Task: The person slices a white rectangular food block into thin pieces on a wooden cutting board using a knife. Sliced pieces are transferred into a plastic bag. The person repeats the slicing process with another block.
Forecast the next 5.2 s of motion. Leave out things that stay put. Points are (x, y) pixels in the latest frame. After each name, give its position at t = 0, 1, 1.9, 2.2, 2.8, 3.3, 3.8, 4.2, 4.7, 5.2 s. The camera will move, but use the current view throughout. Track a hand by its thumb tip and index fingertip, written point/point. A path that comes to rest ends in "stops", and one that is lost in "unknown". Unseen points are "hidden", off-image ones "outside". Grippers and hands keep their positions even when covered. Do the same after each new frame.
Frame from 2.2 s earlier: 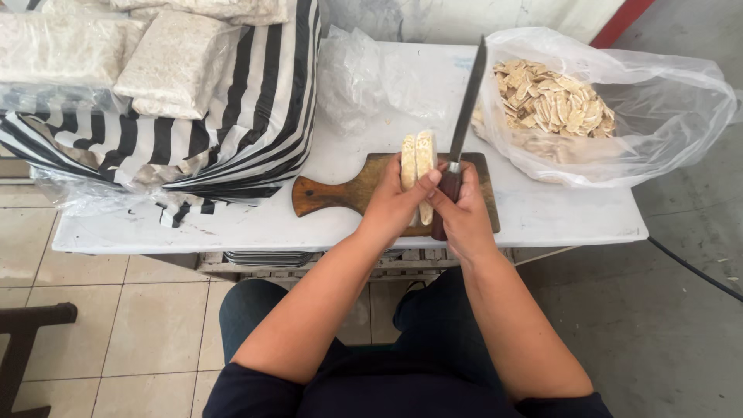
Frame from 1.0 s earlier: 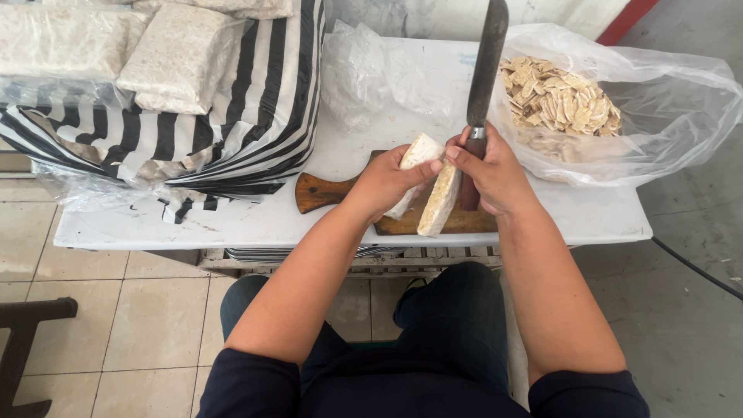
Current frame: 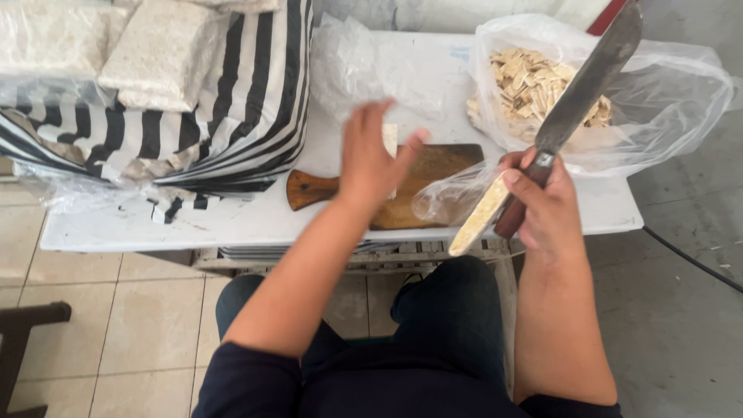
large knife with wooden handle: (565, 118) (516, 151) (536, 169) (523, 169) (513, 182) (508, 153) (610, 174) (571, 177) (567, 185) (554, 178)
white rectangular tempeh block: (389, 157) (389, 157) (389, 157) (389, 157) (389, 157) (389, 157) (389, 157) (389, 157) (389, 157) (414, 157)
white rectangular tempeh block: (482, 214) (429, 224) (434, 235) (431, 227) (402, 189) (455, 195) (516, 193) (486, 202) (483, 209) (471, 208)
clear plastic wrapper: (450, 196) (432, 194) (433, 205) (429, 200) (439, 201) (420, 263) hidden hidden hidden (362, 123)
left hand: (421, 136)/(387, 102) (443, 205)/(446, 218) (439, 222)/(449, 228) (425, 217)/(444, 200) (388, 170)/(400, 151) (459, 195)/(452, 157) (364, 105)/(371, 76) (362, 115)/(350, 110) (375, 115)/(366, 98) (409, 187)/(408, 151)
right hand: (510, 175)/(527, 164) (470, 205)/(465, 189) (480, 206)/(485, 209) (478, 204)/(480, 207) (473, 218)/(476, 224) (462, 201)/(466, 186) (561, 186)/(562, 185) (526, 194)/(529, 186) (522, 200)/(528, 192) (510, 197)/(518, 190)

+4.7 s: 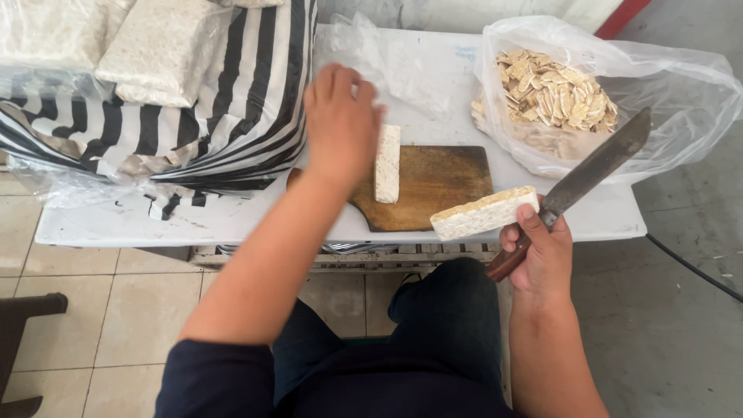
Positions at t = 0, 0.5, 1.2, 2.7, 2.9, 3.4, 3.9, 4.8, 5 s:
large knife with wooden handle: (571, 192) (559, 184) (558, 178) (483, 210) (477, 215) (479, 221) (486, 217) (474, 211) (466, 197)
white rectangular tempeh block: (388, 164) (416, 161) (474, 177) (436, 163) (432, 167) (428, 166) (432, 164) (428, 157) (427, 159)
white rectangular tempeh block: (485, 214) (473, 212) (488, 192) (435, 193) (430, 197) (432, 196) (438, 194) (428, 192) (427, 193)
left hand: (378, 115)/(368, 98) (410, 189)/(410, 152) (468, 220)/(487, 180) (426, 214)/(427, 163) (419, 215)/(424, 165) (445, 208)/(444, 171) (454, 195)/(454, 171) stops
right hand: (526, 206)/(531, 197) (513, 202)/(521, 195) (520, 183)/(516, 183) (497, 250)/(491, 215) (492, 254)/(486, 219) (495, 254)/(485, 222) (498, 251)/(492, 216) (488, 242)/(477, 217) (480, 224)/(471, 201)

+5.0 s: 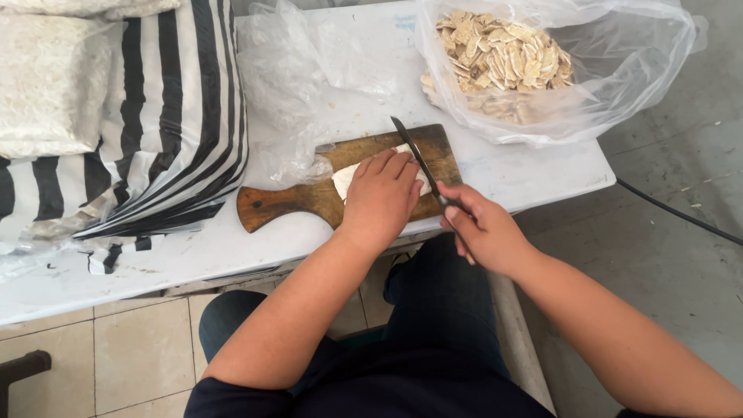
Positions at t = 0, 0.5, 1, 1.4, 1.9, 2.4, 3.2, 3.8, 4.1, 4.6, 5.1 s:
large knife with wooden handle: (432, 186) (450, 195) (444, 204) (442, 186) (444, 205) (441, 190) (443, 195) (436, 186) (441, 206) (440, 197) (436, 185)
right hand: (451, 213)/(438, 188) (468, 223)/(455, 195) (465, 234)/(450, 206) (463, 212)/(456, 181) (465, 235)/(455, 217) (460, 215)/(450, 197) (460, 220)/(451, 201) (454, 212)/(445, 192) (459, 232)/(447, 214) (460, 224)/(449, 205) (451, 208)/(443, 192)

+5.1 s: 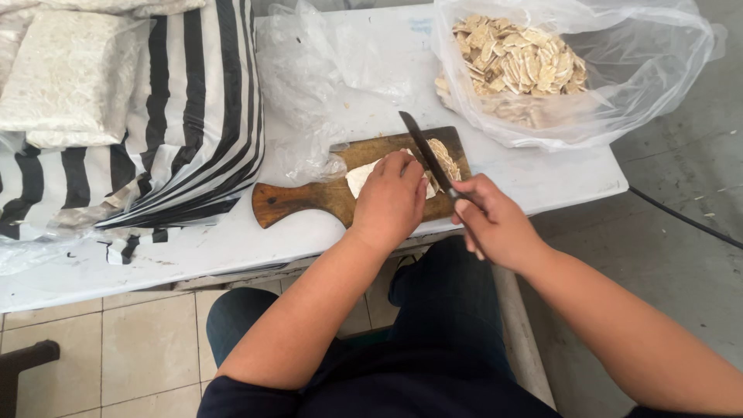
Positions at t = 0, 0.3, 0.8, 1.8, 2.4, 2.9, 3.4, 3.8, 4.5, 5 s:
large knife with wooden handle: (445, 183) (446, 202) (442, 190) (444, 201) (447, 198) (445, 193) (440, 180) (444, 201) (438, 195) (441, 192)
left hand: (421, 183)/(418, 170) (419, 183)/(415, 172) (415, 204)/(416, 173) (422, 200)/(421, 171) (423, 197)/(418, 169) stops
right hand: (459, 206)/(451, 190) (468, 230)/(456, 211) (459, 212)/(448, 195) (461, 229)/(450, 209) (468, 227)/(455, 207) (465, 219)/(453, 200) (453, 202)/(445, 184) (464, 228)/(451, 210) (455, 220)/(445, 201) (462, 220)/(452, 202)

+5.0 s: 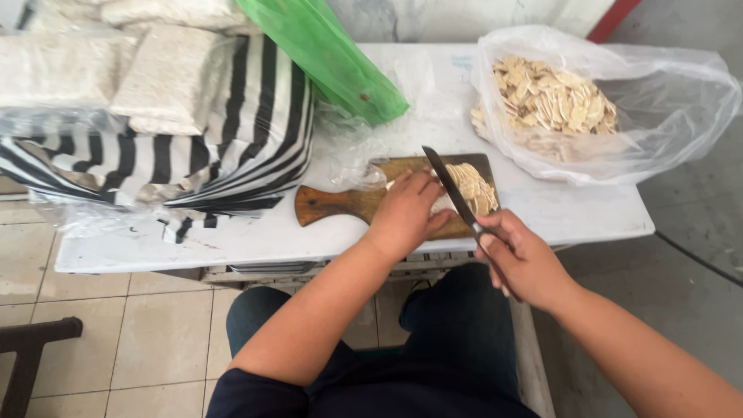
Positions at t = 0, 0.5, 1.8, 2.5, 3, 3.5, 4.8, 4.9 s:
large knife with wooden handle: (467, 216) (459, 203) (460, 220) (469, 219) (472, 215) (458, 212) (449, 196) (454, 198)
left hand: (451, 214)/(444, 188) (445, 216)/(441, 190) (441, 215)/(436, 192) (449, 212)/(443, 185) (455, 210)/(448, 182) (438, 206)/(433, 182) stops
right hand: (486, 243)/(476, 226) (470, 218)/(464, 204) (476, 245)/(467, 226) (481, 240)/(476, 225) (483, 236)/(479, 220) (475, 238)/(466, 218) (461, 216)/(455, 201) (468, 221)/(461, 204)

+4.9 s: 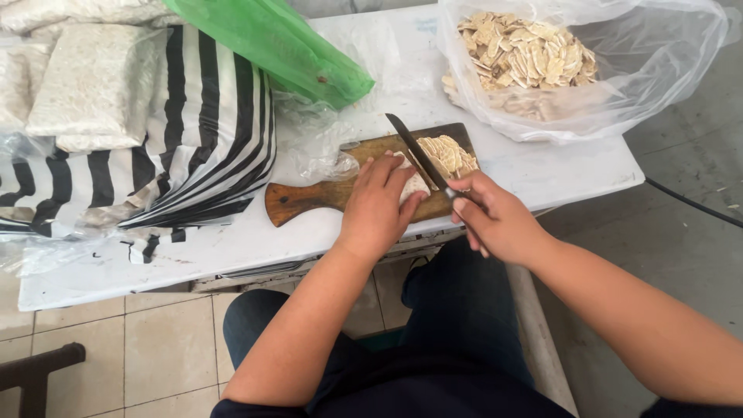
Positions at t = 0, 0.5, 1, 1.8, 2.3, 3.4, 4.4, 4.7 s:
large knife with wooden handle: (440, 182) (442, 203) (441, 193) (443, 202) (429, 180) (435, 201) (441, 186) (459, 170)
right hand: (458, 206)/(448, 188) (465, 230)/(452, 211) (463, 218)/(451, 199) (464, 229)/(451, 209) (444, 201)/(436, 185) (456, 226)/(444, 209) (463, 213)/(450, 194) (481, 192)/(470, 176)

